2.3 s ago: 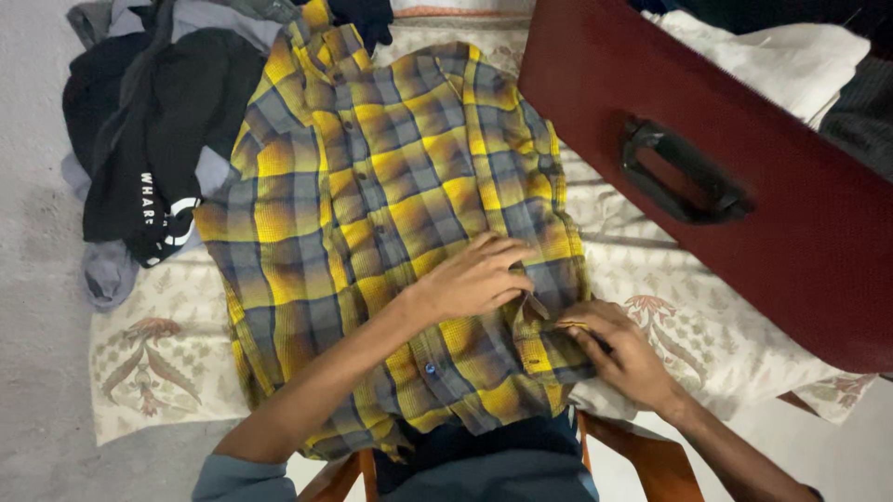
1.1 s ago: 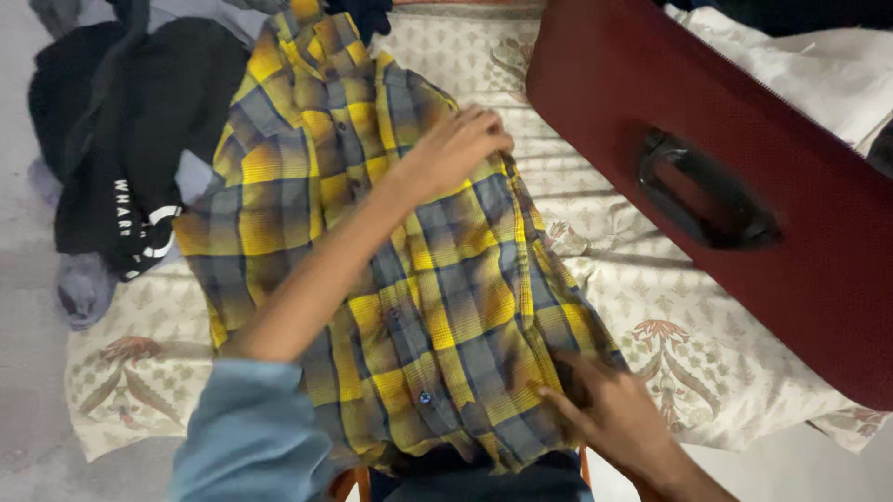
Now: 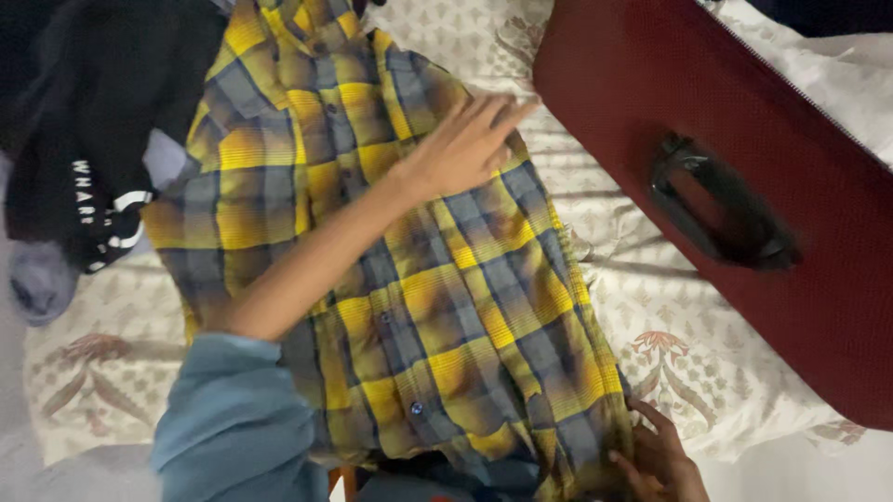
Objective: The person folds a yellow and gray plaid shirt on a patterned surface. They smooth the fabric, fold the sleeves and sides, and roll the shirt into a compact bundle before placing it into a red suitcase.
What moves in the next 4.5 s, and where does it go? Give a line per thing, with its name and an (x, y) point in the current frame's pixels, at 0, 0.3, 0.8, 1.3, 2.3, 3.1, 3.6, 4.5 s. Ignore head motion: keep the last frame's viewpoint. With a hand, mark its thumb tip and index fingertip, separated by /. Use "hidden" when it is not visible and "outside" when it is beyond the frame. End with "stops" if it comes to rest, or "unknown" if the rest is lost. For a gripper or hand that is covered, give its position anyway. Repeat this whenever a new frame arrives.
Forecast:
yellow and gray plaid shirt: (384, 265) (370, 250) (360, 275) (365, 230) (370, 209) (365, 282) (373, 262) (368, 257)
left hand: (499, 152)/(533, 103) (449, 292)/(476, 240) (264, 278)/(241, 218) (277, 2)/outside (282, 16)/outside (329, 393)/(302, 341) (297, 434)/(223, 430) (317, 493)/(279, 455)
right hand: (616, 450)/(634, 401) (617, 461)/(634, 410) (579, 309)/(578, 278) (364, 39)/(383, 35) (368, 32)/(388, 2) (468, 317)/(456, 245) (485, 387)/(461, 318) (418, 416)/(376, 371)

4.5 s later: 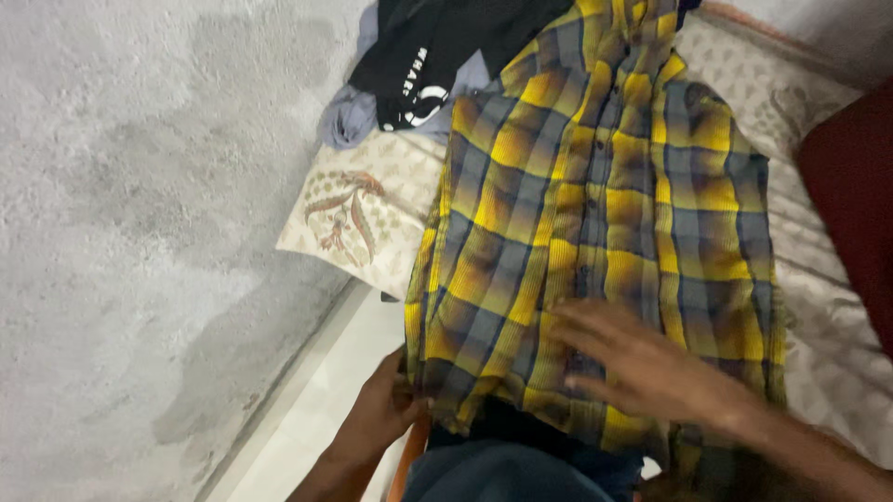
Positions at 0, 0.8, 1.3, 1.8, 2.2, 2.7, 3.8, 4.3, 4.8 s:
yellow and gray plaid shirt: (597, 230) (596, 213) (595, 214) (603, 226) (594, 204) (587, 221) (574, 221) (586, 215) (596, 236)
left hand: (429, 396)/(413, 348) (469, 118)/(468, 105) (469, 117)/(466, 100) (465, 111)/(467, 95) (464, 110)/(463, 87) (464, 122)/(464, 104) (673, 84)/(687, 72) (665, 96)/(685, 60) (527, 244)/(530, 180)
right hand: (570, 385)/(549, 327) (519, 90)/(525, 46) (524, 85)/(528, 44) (523, 84)/(535, 32) (570, 10)/outside (613, 72)/(661, 9) (735, 166)/(753, 170) (730, 168)/(767, 154) (646, 297)/(675, 244)

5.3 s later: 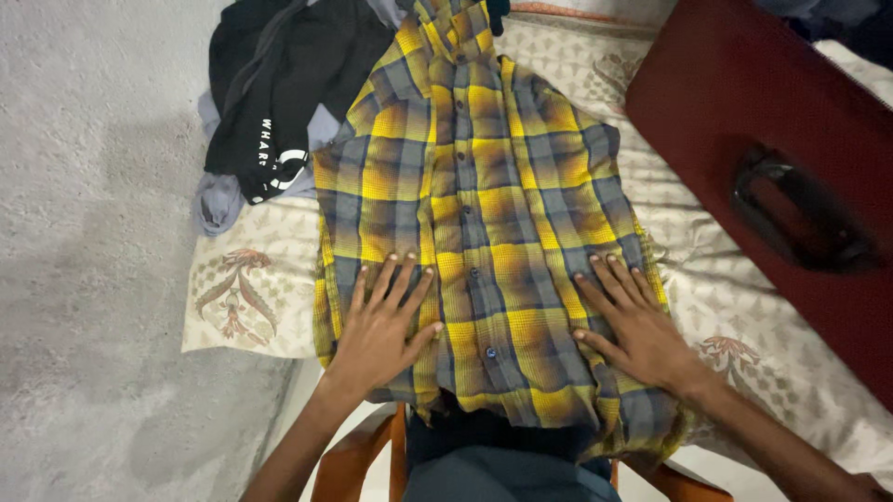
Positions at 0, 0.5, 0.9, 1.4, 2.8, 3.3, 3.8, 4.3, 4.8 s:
yellow and gray plaid shirt: (477, 230) (477, 225) (479, 226) (481, 240) (477, 227) (474, 222) (462, 204) (450, 212) (462, 215)
left hand: (440, 326)/(427, 273) (434, 337)/(422, 278) (419, 322)/(403, 268) (573, 218)/(587, 169) (404, 249)/(377, 203) (408, 247)/(378, 202) (409, 337)/(380, 282) (386, 384)/(365, 357) (375, 376)/(357, 367)
right hand: (578, 336)/(580, 276) (592, 351)/(594, 286) (591, 346)/(595, 280) (581, 244)/(598, 187) (415, 241)/(406, 179) (383, 179)/(367, 135) (360, 245)/(333, 193) (355, 280)/(324, 228) (392, 367)/(349, 324)

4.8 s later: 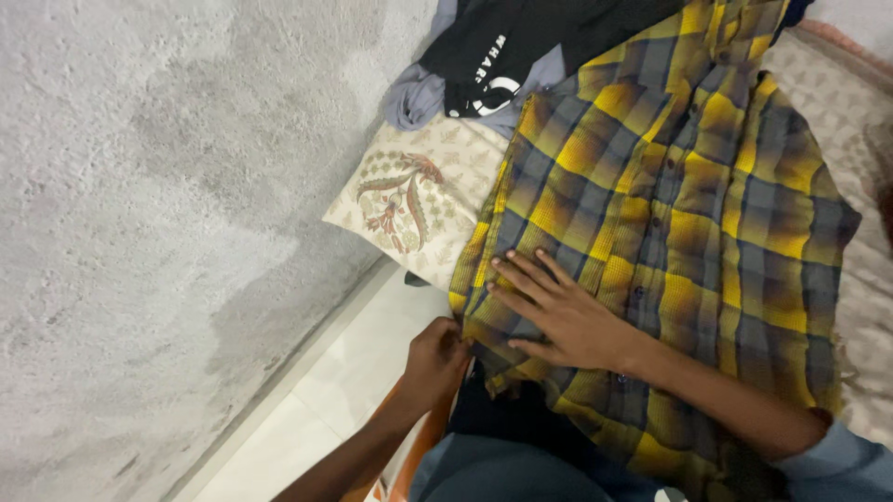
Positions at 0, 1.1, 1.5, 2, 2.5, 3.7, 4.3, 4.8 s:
yellow and gray plaid shirt: (653, 244) (662, 251) (686, 287) (697, 288) (688, 233) (682, 287) (680, 289) (649, 284)
left hand: (469, 341)/(458, 324) (475, 413)/(474, 366) (538, 494)/(574, 469) (572, 448)/(592, 402) (611, 382)/(629, 327) outside outside outside
right hand: (506, 348)/(489, 288) (613, 122)/(599, 110) (712, 182)/(697, 164) (657, 148)/(684, 106) (621, 98)/(667, 34) (811, 258)/(844, 235) (818, 218)/(831, 208) (676, 138)/(700, 119)

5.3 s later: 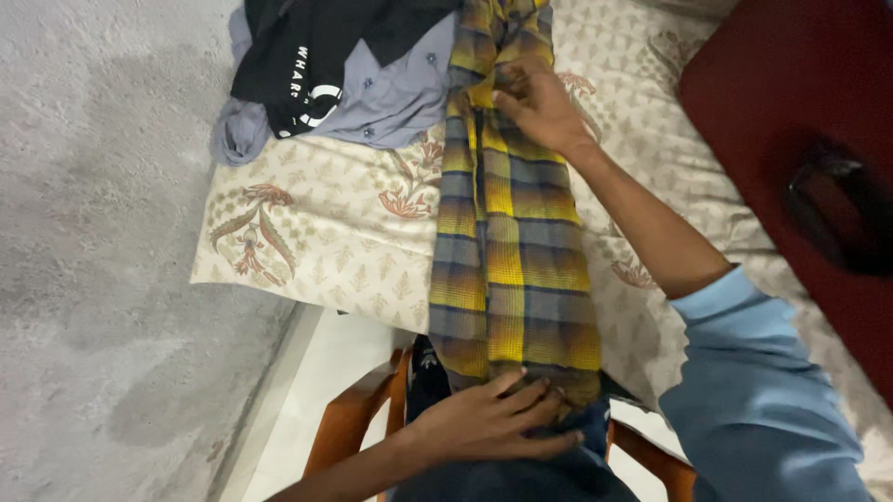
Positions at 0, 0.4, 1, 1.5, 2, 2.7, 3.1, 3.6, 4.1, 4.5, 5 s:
yellow and gray plaid shirt: (509, 209) (518, 208) (511, 209) (509, 212) (510, 208) (501, 212) (502, 218) (511, 232) (509, 189) (511, 191) (508, 200)
left hand: (533, 433)/(570, 431) (521, 458)/(557, 440) (603, 445)/(608, 420) (566, 477)/(562, 467) (515, 451)/(521, 446) (441, 381)/(426, 348) (418, 390)/(397, 345) (440, 423)/(462, 411) (463, 254)/(425, 228) (458, 230)/(421, 192) (444, 218)/(439, 208)
right hand: (496, 98)/(508, 73) (543, 148)/(551, 117) (556, 220)/(554, 185) (551, 227)/(546, 197) (548, 234)/(547, 202) (590, 411)/(543, 368) (575, 406)/(537, 376) (576, 417)/(553, 391) (579, 247)/(586, 232) (572, 254)/(578, 228) (571, 238)/(569, 221)

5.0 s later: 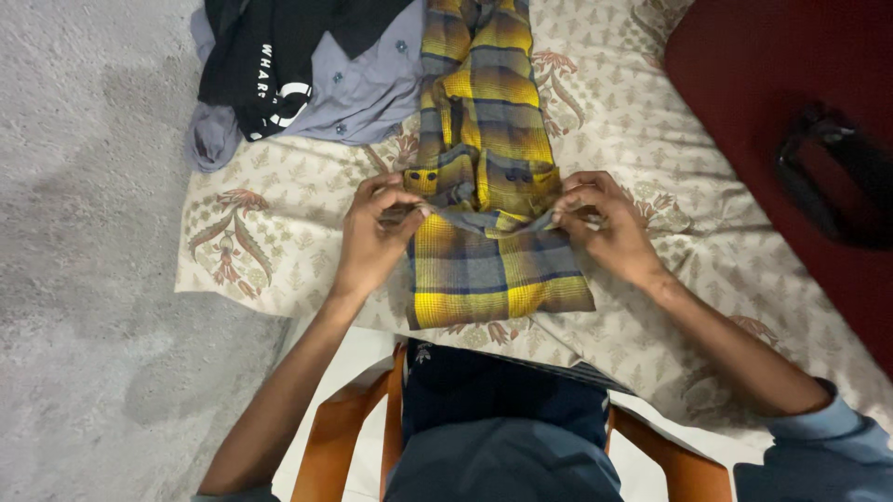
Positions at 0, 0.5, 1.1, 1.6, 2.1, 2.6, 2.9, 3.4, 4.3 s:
yellow and gray plaid shirt: (488, 188) (490, 195) (491, 184) (486, 178) (488, 173) (486, 177) (489, 166) (506, 247) (500, 188)
left hand: (424, 212)/(419, 202) (406, 210)/(391, 185) (416, 208)/(395, 156) (423, 208)/(400, 146) (503, 275)/(488, 204) (441, 342)/(454, 288) (436, 309)/(456, 278) (447, 407)/(465, 380) (440, 292)/(438, 293)
right hand: (557, 223)/(554, 206) (576, 193)/(580, 183) (572, 190)/(575, 166) (566, 183)/(574, 152) (509, 283)/(509, 212) (563, 337)/(554, 283) (567, 293)/(568, 278) (598, 425)/(589, 354) (603, 285)/(591, 277)

